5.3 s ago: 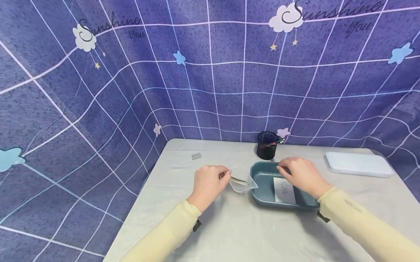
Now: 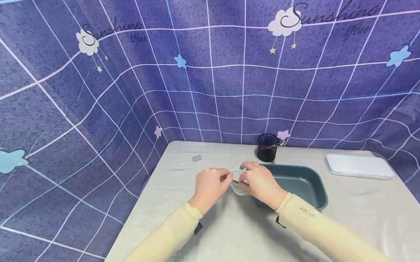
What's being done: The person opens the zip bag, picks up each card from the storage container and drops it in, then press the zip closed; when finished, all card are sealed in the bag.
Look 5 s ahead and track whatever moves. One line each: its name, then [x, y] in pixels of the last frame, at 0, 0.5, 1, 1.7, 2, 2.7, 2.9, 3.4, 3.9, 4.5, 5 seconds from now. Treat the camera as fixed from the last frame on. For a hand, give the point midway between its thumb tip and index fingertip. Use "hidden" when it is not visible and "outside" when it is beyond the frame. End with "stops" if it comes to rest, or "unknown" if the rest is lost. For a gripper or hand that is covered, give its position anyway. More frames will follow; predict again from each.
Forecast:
clear plastic zip bag: [238, 184] [238, 185] [240, 186] [229, 186] [227, 195] stops
left hand: [226, 176] [225, 175] [224, 176] [213, 173] [209, 174] [209, 177] [210, 176] stops
right hand: [237, 182] [237, 181] [243, 185] [238, 179] [234, 176] [236, 175] [237, 175] [226, 175] [216, 177] [218, 177] [227, 177]

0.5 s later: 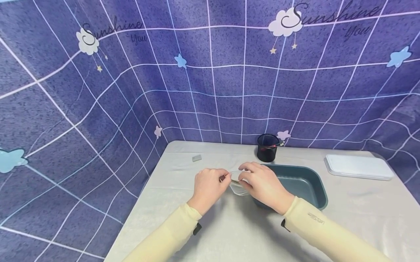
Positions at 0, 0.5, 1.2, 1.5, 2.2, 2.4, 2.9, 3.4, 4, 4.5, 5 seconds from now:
clear plastic zip bag: [238, 185] [240, 186] [229, 186] [227, 195] [229, 191] [229, 191] [230, 193] [231, 195] [230, 195] [229, 193] [228, 193]
left hand: [225, 176] [224, 176] [213, 173] [209, 174] [209, 177] [210, 177] [214, 176] [215, 176] [214, 177] [213, 176] [212, 175]
right hand: [237, 182] [243, 185] [238, 179] [234, 176] [236, 175] [237, 175] [226, 176] [216, 177] [218, 178] [227, 178] [238, 179]

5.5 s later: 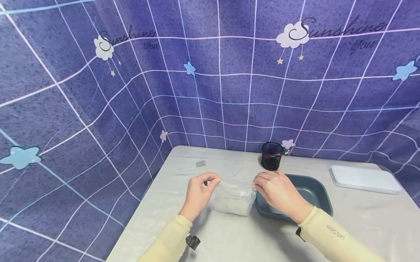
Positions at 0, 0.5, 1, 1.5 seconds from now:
clear plastic zip bag: [233, 199] [233, 199] [231, 202] [230, 208]

